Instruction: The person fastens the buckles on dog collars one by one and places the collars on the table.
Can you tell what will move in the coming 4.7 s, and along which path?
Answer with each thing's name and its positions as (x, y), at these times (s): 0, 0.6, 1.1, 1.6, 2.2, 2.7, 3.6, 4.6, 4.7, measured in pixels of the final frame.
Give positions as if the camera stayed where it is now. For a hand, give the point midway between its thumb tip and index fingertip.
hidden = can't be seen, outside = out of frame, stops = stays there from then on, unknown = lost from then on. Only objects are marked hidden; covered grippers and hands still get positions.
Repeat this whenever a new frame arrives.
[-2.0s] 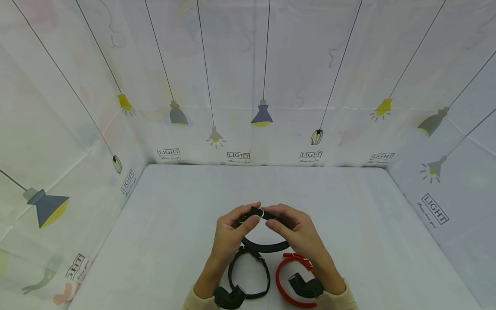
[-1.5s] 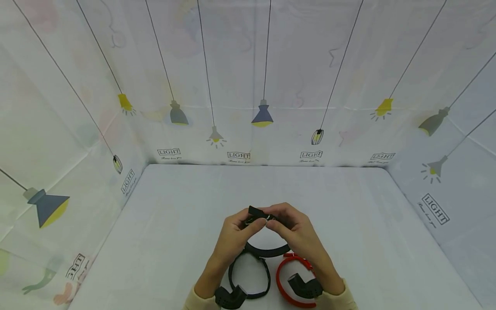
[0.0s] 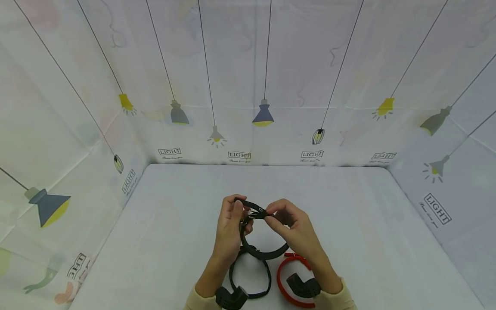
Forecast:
wide black dog collar with metal buckle: (263, 232) (263, 233) (263, 233) (262, 233) (266, 233) (267, 236) (268, 236) (268, 240) (268, 241)
left hand: (249, 198) (248, 199) (247, 198) (249, 199) (270, 213) (273, 215) (274, 214) (278, 219) (278, 219)
right hand: (273, 214) (272, 215) (272, 215) (270, 217) (276, 210) (278, 207) (281, 201) (283, 214) (284, 214)

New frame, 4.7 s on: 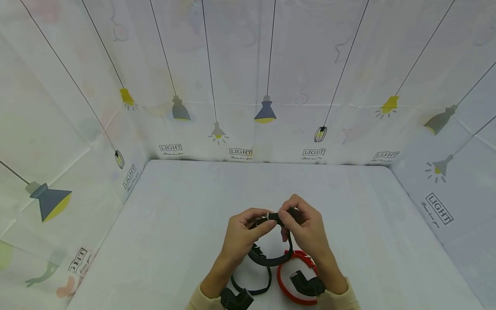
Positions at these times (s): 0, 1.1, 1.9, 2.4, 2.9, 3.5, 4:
left hand: (279, 217) (272, 211) (268, 208) (259, 203) (270, 209) (277, 219) (279, 217)
right hand: (286, 212) (282, 212) (278, 213) (277, 211) (273, 214) (282, 206) (286, 204)

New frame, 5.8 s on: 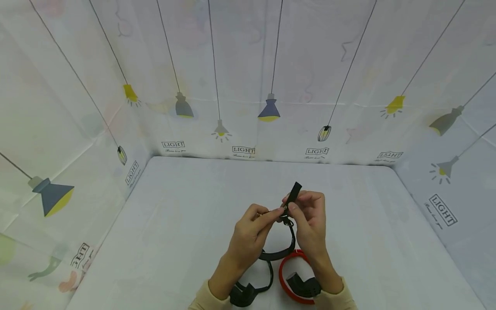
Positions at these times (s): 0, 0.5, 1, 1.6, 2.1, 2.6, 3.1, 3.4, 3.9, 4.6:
right hand: (299, 200) (294, 199) (283, 207) (285, 205) (284, 206) (284, 207) (285, 212) stops

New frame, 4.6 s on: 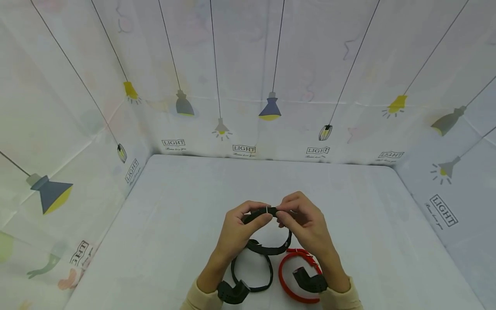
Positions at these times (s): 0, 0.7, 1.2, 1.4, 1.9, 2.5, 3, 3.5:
wide black dog collar with metal buckle: (267, 231) (270, 229) (271, 229) (272, 229) (272, 233) (268, 231) (258, 228) (219, 239)
left hand: (275, 211) (274, 206) (275, 208) (276, 209) (274, 209) (270, 207) (256, 215) (216, 227)
right hand: (284, 212) (280, 212) (281, 211) (282, 210) (282, 207) (280, 209) (272, 213) (237, 233)

